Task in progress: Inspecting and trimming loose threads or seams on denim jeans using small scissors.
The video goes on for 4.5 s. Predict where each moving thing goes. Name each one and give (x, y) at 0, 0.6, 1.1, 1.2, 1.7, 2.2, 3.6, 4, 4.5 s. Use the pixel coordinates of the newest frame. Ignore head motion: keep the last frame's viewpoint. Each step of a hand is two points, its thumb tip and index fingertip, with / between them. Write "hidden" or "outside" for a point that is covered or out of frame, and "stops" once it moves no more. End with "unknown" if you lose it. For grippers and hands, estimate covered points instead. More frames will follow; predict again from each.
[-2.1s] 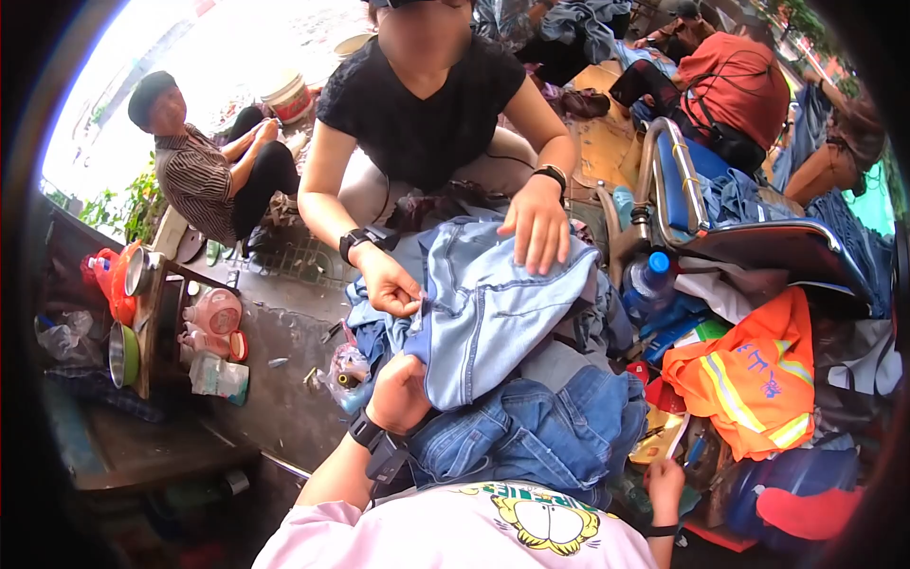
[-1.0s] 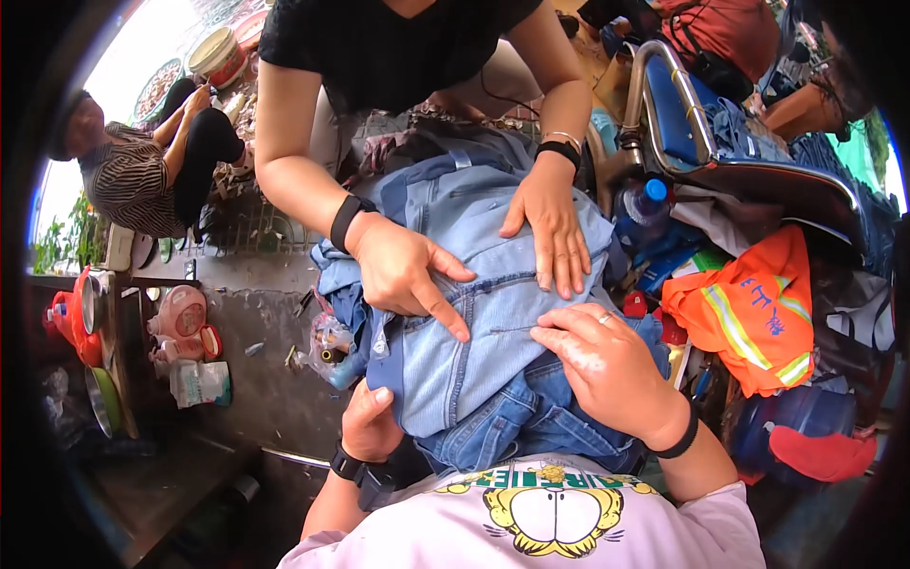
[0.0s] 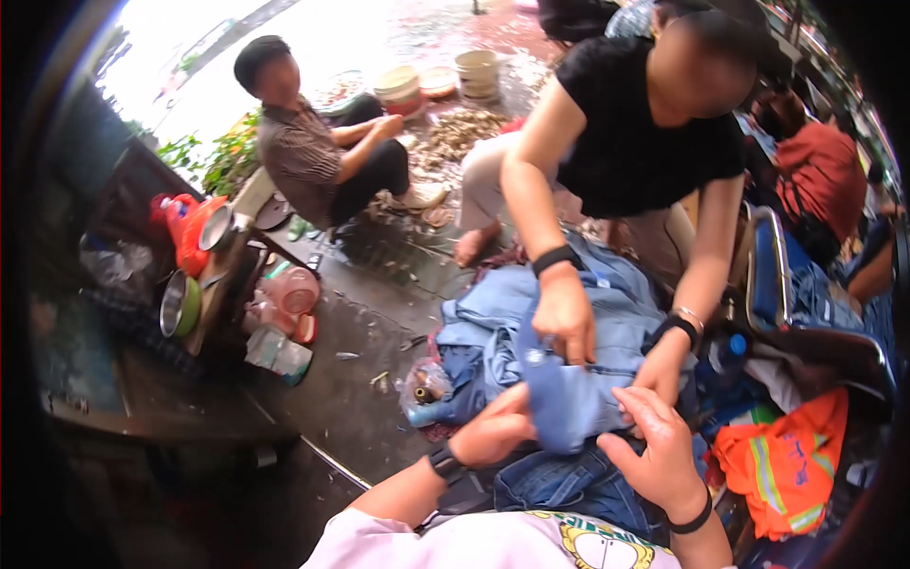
blue denim jeans with navy elastic waistband: (586, 363) (659, 340) (682, 330) (688, 330) (667, 353) (657, 364) (680, 337) (656, 347) (645, 351)
left hand: (541, 428)/(568, 381) (652, 333)/(678, 320) (665, 351)/(676, 317) (672, 357)/(681, 318) (651, 374)/(648, 362) (638, 384)/(635, 377) (662, 297)/(666, 295) (633, 363)/(622, 338) (634, 376)/(640, 370)
right hand: (600, 441)/(620, 391) (704, 362)/(701, 334) (740, 356)/(728, 308) (745, 361)/(733, 312) (692, 423)/(698, 395) (670, 431)/(684, 417) (723, 341)/(698, 313) (665, 356)/(660, 333) (675, 356)/(670, 332)

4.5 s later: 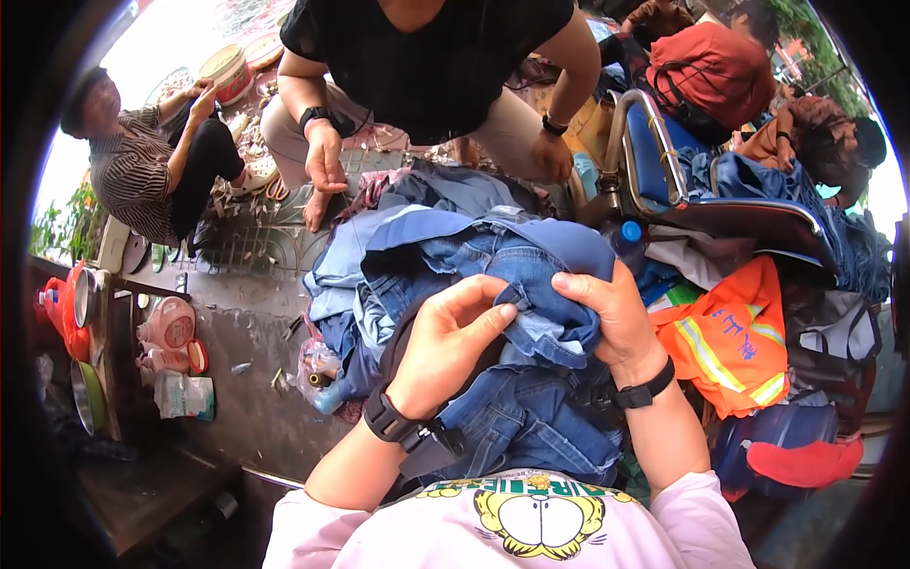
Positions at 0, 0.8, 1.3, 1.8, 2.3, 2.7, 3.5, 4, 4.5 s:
left hand: (513, 312)/(519, 301) (504, 294)/(511, 294) (514, 304)/(518, 299) (527, 349)/(518, 352) (463, 303)/(478, 286) (466, 301)/(484, 283) (510, 296)/(521, 290) (514, 299)/(517, 300) (502, 291)/(517, 296)
right hand: (560, 276)/(547, 247) (554, 288)/(542, 258) (560, 268)/(552, 240) (564, 266)/(567, 239) (599, 275)/(582, 249) (588, 279)/(574, 250) (585, 271)/(567, 245) (579, 273)/(564, 248) (577, 271)/(560, 248)

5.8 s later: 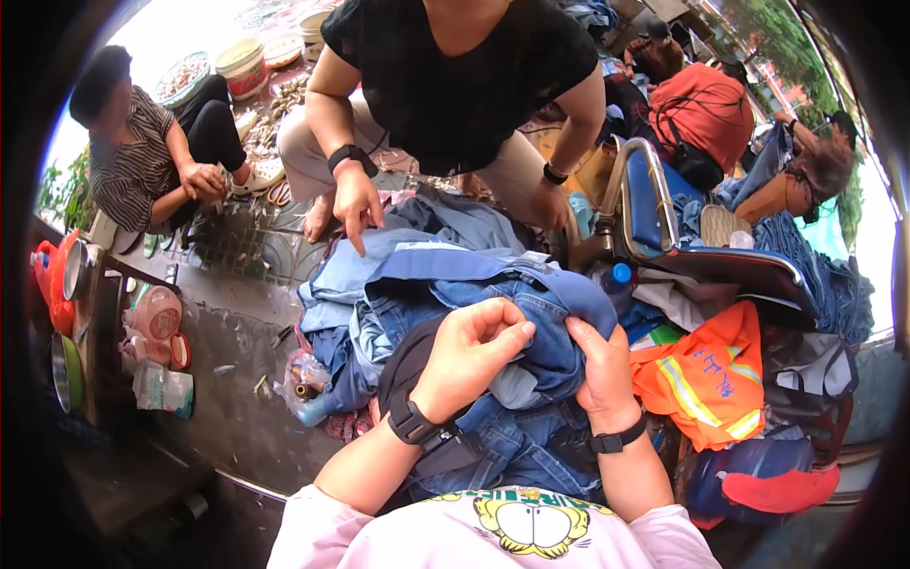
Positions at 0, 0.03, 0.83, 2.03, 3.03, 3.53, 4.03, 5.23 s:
blue denim jeans with navy elastic waistband: (519, 299) (518, 299) (528, 278) (486, 252) (482, 237) (487, 240) stops
left hand: (526, 327)/(526, 338) (526, 328)/(526, 339) (549, 329)/(560, 318) (578, 262)/(577, 268) (533, 259)/(536, 260) (532, 263)/(536, 269) (534, 268)/(529, 271) (520, 254)/(526, 265)
right hand: (571, 317)/(563, 294) (571, 318)/(563, 294) (567, 329)/(583, 313) (596, 258)/(596, 265) (543, 263)/(546, 260) (545, 262)/(545, 264) (538, 267)/(543, 267) (547, 265)/(538, 262)

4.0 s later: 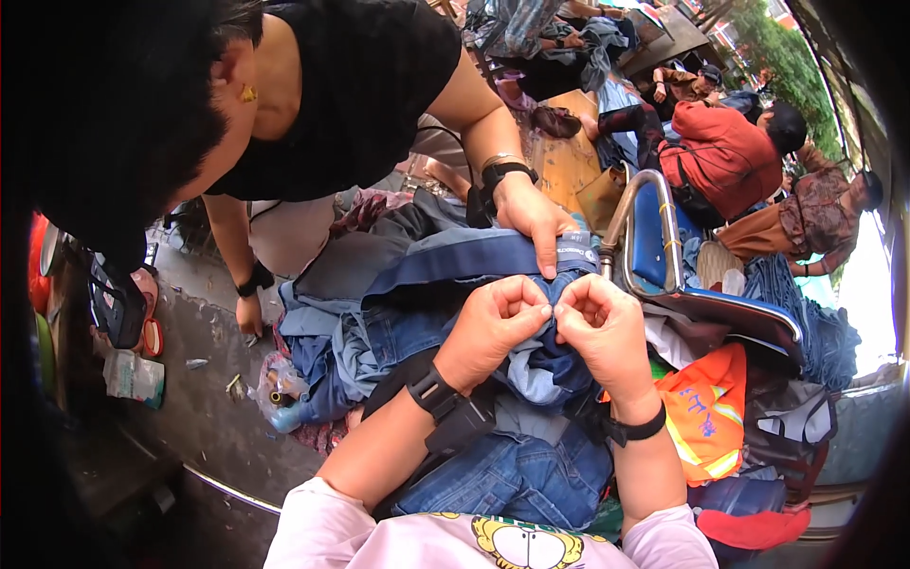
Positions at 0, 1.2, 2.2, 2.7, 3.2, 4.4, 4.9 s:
blue denim jeans with navy elastic waistband: (498, 270) (505, 275) (504, 319) (590, 328) (545, 374) (524, 372) (501, 356)
left hand: (550, 312)/(543, 313) (537, 293)/(542, 306) (577, 412)/(611, 359) (457, 285)/(470, 250) (400, 354)/(431, 332) (318, 395)/(308, 326) (446, 370)/(407, 343)
right hand: (554, 310)/(560, 311) (565, 309)/(555, 304) (597, 314)/(593, 288) (699, 339)/(684, 313) (655, 384)/(650, 354) (478, 452)/(460, 432) (490, 407)/(481, 392)

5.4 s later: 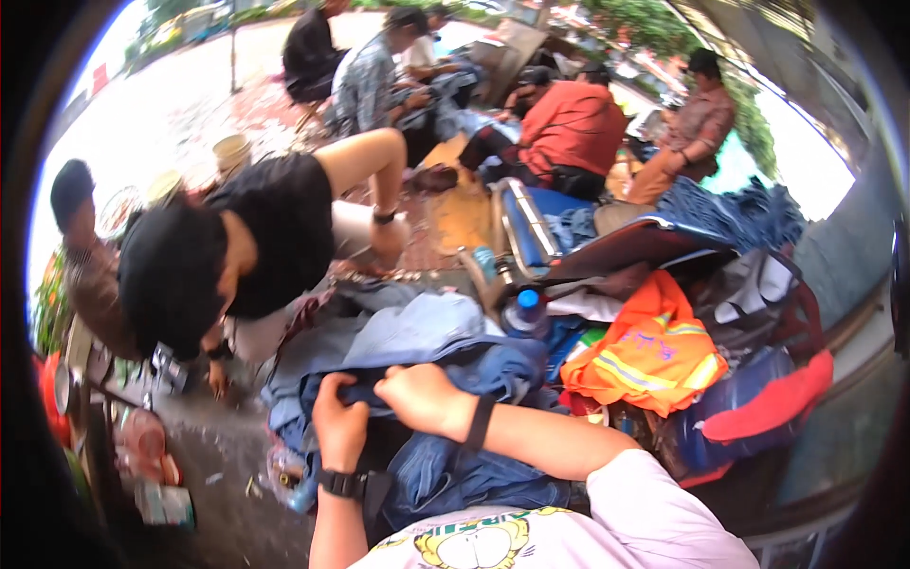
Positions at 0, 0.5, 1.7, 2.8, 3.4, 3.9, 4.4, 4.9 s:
blue denim jeans with navy elastic waistband: (427, 353) (391, 363) (389, 354) (377, 352) (376, 345) (413, 317) (423, 353) (422, 359)
left hand: (356, 407)/(349, 384) (384, 385)/(379, 341) (346, 394)/(318, 372) (383, 396)/(386, 367) (447, 347)/(450, 328) (435, 385)/(435, 376) (443, 450)/(450, 425) (431, 459)/(439, 435)
right hand: (395, 398)/(393, 395) (412, 323)/(407, 325) (437, 319)/(432, 317) (412, 354)/(413, 338) (379, 330)/(381, 325) (415, 274)/(419, 267) (447, 308)/(445, 311) (449, 315)/(446, 317)

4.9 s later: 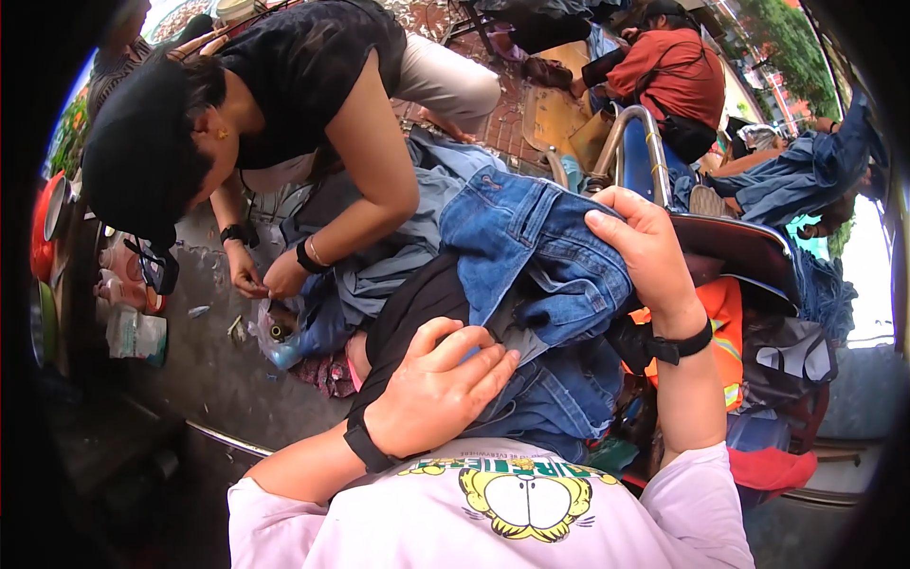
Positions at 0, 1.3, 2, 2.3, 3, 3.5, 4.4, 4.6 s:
blue denim jeans with navy elastic waistband: (533, 256) (533, 279) (534, 313) (536, 300) (567, 281) (511, 288) (493, 287) (489, 292)
left hand: (490, 381)/(515, 357) (437, 343)/(453, 305) (444, 434)/(461, 375) (407, 373)/(417, 322) (334, 286)/(337, 271) (311, 306)/(344, 280) (396, 327)/(411, 327) (390, 330)/(400, 331)
right hand: (588, 218)/(580, 219) (497, 418)/(469, 385) (638, 369)/(639, 353) (638, 389)/(635, 370) (704, 385)/(723, 365) (637, 395)/(652, 367) (626, 410)/(625, 396) (624, 411)/(626, 392)

